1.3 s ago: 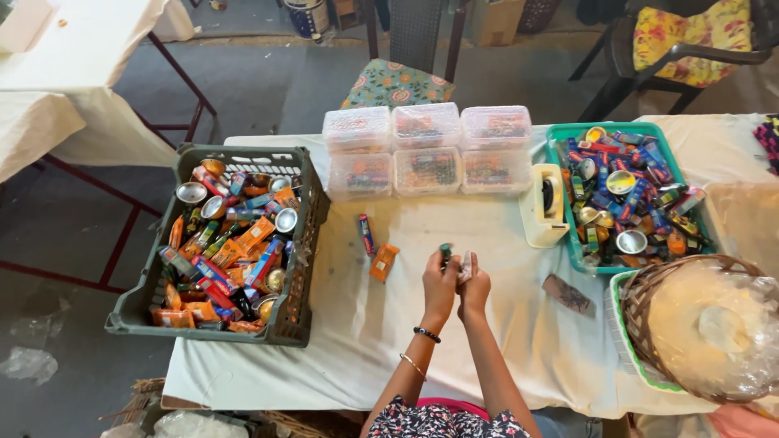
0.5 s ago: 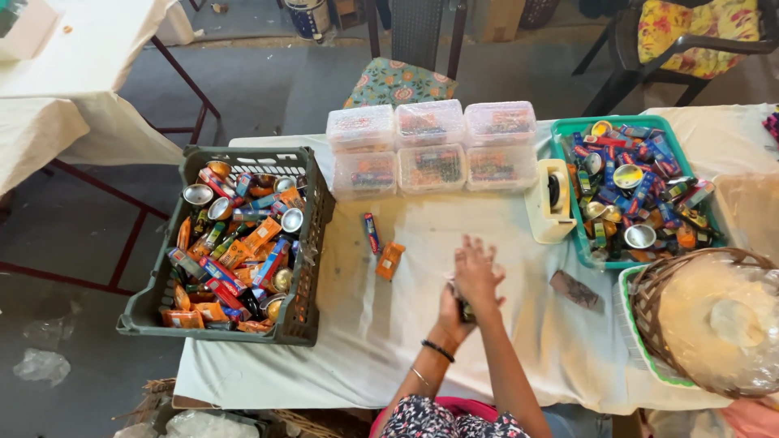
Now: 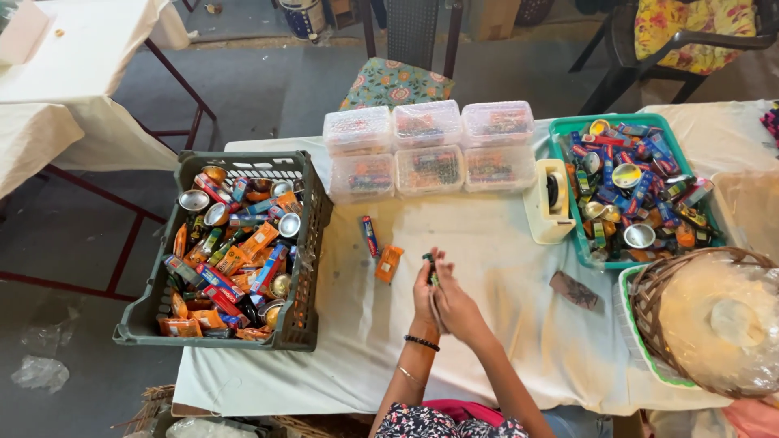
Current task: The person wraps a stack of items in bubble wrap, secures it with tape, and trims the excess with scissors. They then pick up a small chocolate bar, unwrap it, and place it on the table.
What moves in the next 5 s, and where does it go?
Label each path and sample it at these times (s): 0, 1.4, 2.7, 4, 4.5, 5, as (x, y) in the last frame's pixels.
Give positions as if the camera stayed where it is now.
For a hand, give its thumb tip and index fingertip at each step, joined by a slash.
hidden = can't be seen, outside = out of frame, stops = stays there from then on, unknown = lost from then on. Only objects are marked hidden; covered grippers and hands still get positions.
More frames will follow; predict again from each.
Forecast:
small dark green miniature bottle: (432, 271) hidden hidden hidden (407, 285) (416, 291)
worn pinkish-brown sandpaper piece: (438, 310) hidden hidden (394, 288) (411, 317) (446, 270)
left hand: (426, 263)/(437, 252) (417, 271)/(444, 260) (378, 286)/(404, 264) (407, 274)/(423, 258) (390, 270)/(402, 259) (402, 270)/(424, 246)
right hand: (437, 286)/(444, 255) (412, 277)/(414, 249) (397, 288)/(401, 259) (407, 295)/(408, 268) (425, 325)/(408, 310) (409, 301)/(406, 273)

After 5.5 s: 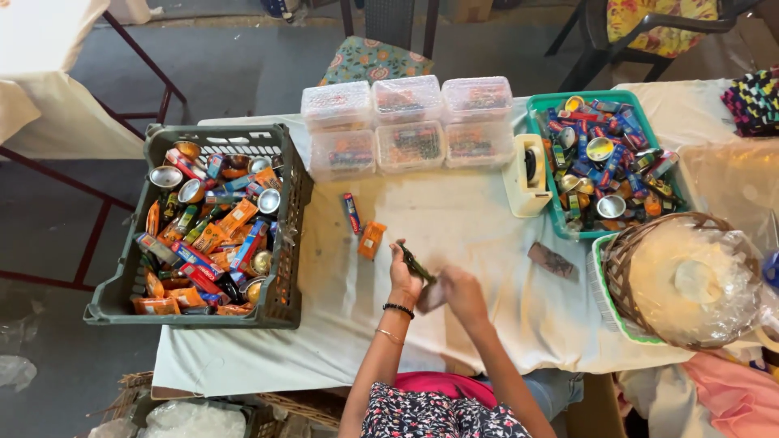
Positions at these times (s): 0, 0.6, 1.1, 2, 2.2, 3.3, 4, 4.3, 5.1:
small dark green miniature bottle: (415, 264) (413, 236) (420, 230) (410, 235) (414, 235) (416, 230) (425, 238) (427, 239) (424, 247)
worn pinkish-brown sandpaper piece: (433, 296) (440, 234) (406, 240) (412, 225) (421, 214) (398, 221) (408, 224) (411, 229) (413, 248)
left hand: (391, 244)/(403, 240) (405, 241)/(398, 236) (406, 252)/(400, 242) (403, 245)/(401, 244) (405, 244)/(404, 244) (398, 242)/(399, 250) (403, 240)/(404, 242) (409, 247)/(407, 249) (404, 259)/(406, 248)
right hand: (442, 278)/(438, 268) (442, 227)/(448, 217) (416, 247)/(406, 234) (422, 234)/(410, 228) (426, 223)/(415, 215) (395, 229)/(391, 218) (411, 240)/(404, 229) (411, 236)/(406, 231) (418, 254)/(414, 255)

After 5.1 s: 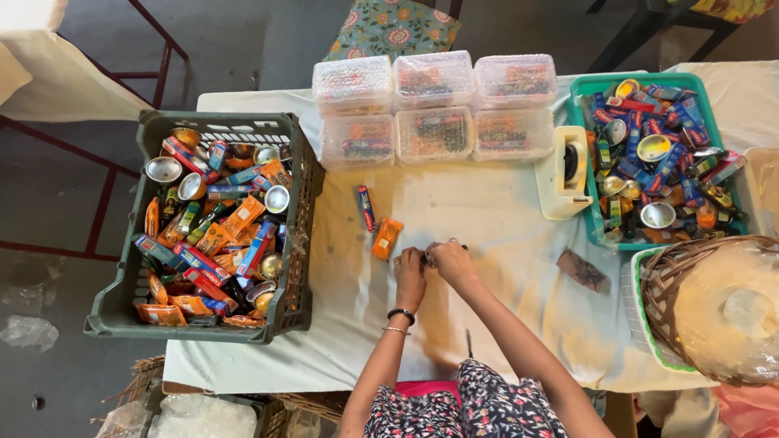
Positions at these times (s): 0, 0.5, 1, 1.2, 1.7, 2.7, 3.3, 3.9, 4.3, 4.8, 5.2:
small dark green miniature bottle: (444, 253) (440, 256) (436, 258) (434, 256) (430, 262) (429, 261) (431, 266) (425, 266) (426, 260) (428, 261) (420, 258)
left hand: (422, 265)/(424, 253) (426, 257)/(424, 255) (433, 269)/(431, 255) (432, 264)/(427, 257) (425, 268)/(424, 260) (424, 262)/(421, 269) (420, 260)/(415, 253) (426, 269)/(423, 261) (426, 265)/(420, 258) (423, 268)/(425, 263) (425, 259)/(417, 259)

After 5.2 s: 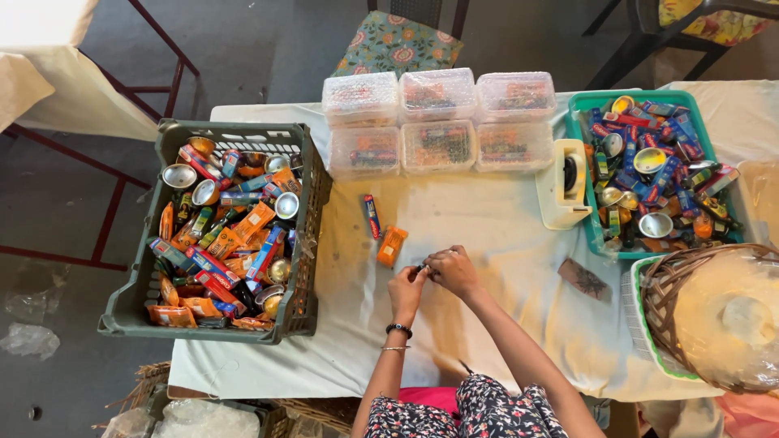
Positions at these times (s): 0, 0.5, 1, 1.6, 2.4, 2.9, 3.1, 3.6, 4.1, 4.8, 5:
small dark green miniature bottle: (421, 268) (432, 270) (442, 272) (453, 266) (510, 266) (512, 274) (507, 275) (509, 263) (498, 269) (506, 259) (506, 259)
worn pinkish-brown sandpaper piece: hidden hidden hidden (444, 278) (541, 277) (582, 266) (552, 258) (525, 278) (548, 247) (630, 267) (621, 272)
narrow folded brown sandpaper piece: (584, 280) (584, 280) (584, 280) (584, 280) (584, 280) (584, 280) (584, 280) (584, 280) (584, 280) (584, 280) (572, 302)
left hand: (426, 268)/(419, 269) (424, 274)/(425, 262) (441, 280)/(443, 270) (438, 279)/(426, 271) (507, 289)/(503, 283) (494, 282)/(494, 270) (495, 283)/(492, 270) (478, 273)/(477, 268) (491, 278)/(483, 266) (398, 317)/(380, 307) (391, 331)/(368, 319)
right hand: (432, 274)/(427, 264) (431, 277)/(429, 264) (438, 279)/(437, 269) (446, 256)/(444, 260) (517, 281)/(513, 271) (540, 275)/(537, 266) (522, 265)/(513, 255) (498, 290)/(488, 276) (517, 270)/(503, 251) (586, 307)/(574, 281) (575, 320)/(572, 298)

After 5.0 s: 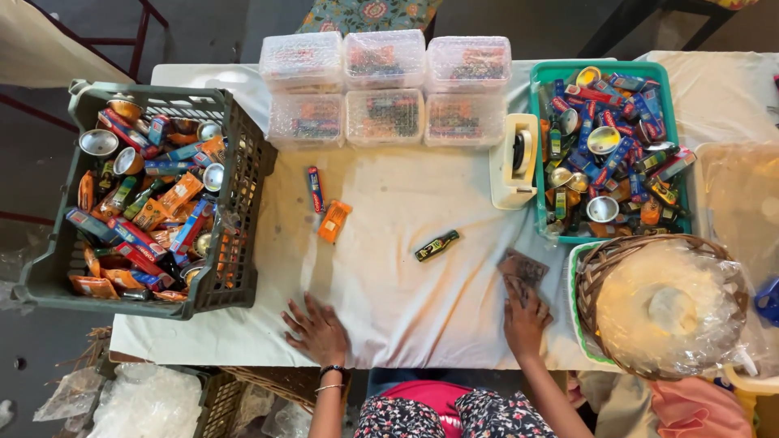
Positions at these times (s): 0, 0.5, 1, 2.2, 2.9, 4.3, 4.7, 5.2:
small dark green miniature bottle: (437, 245) (437, 245) (443, 246) (440, 216) (433, 216) (437, 225) (437, 216) (433, 210)
narrow folded brown sandpaper piece: (516, 286) (530, 291) (500, 260) (430, 224) (421, 237) (422, 226) (423, 222) (416, 222)
left hand: (326, 307)/(303, 294) (322, 309)/(301, 295) (430, 265)/(420, 244) (418, 227)/(420, 222) (419, 231)/(403, 222) (417, 235)/(401, 219) (414, 233)/(399, 217) (409, 232)/(399, 214)
right hand: (510, 306)/(509, 284) (524, 311)/(524, 287) (495, 269)/(490, 248) (433, 233)/(423, 212) (432, 246)/(419, 229) (427, 242)/(414, 221) (422, 232)/(414, 221) (425, 236)/(413, 223)

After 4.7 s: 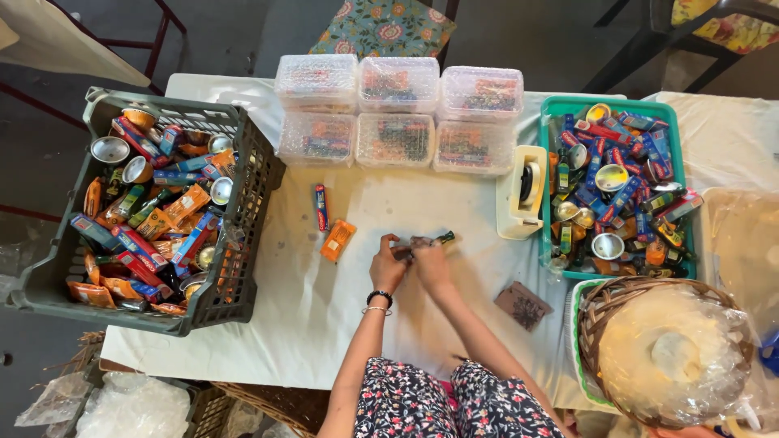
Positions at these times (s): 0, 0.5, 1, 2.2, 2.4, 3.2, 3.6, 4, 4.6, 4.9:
small dark green miniature bottle: (435, 242) (431, 236) (430, 239) (421, 276) (418, 279) (412, 272) (412, 271) (416, 267) (419, 270) (417, 275)
narrow folded brown sandpaper piece: (420, 245) (413, 245) (418, 255) (439, 290) (450, 272) (443, 270) (444, 267) (453, 257) (448, 285) (446, 277)
left hand: (410, 256)/(396, 239) (405, 255)/(396, 236) (412, 262)/(402, 236) (419, 275)/(421, 274) (420, 278)/(424, 279) (423, 271)/(426, 266) (425, 270)/(427, 265) (426, 268)/(427, 262) (429, 274)/(433, 270) (435, 278)/(436, 271)
right hand: (419, 256)/(411, 244) (421, 260)/(409, 246) (424, 265)/(416, 259) (448, 282)/(439, 277) (454, 274)/(450, 267) (447, 268)/(446, 257) (443, 269)/(443, 255) (454, 258)/(453, 255) (455, 268)/(451, 260) (458, 262)/(455, 257)

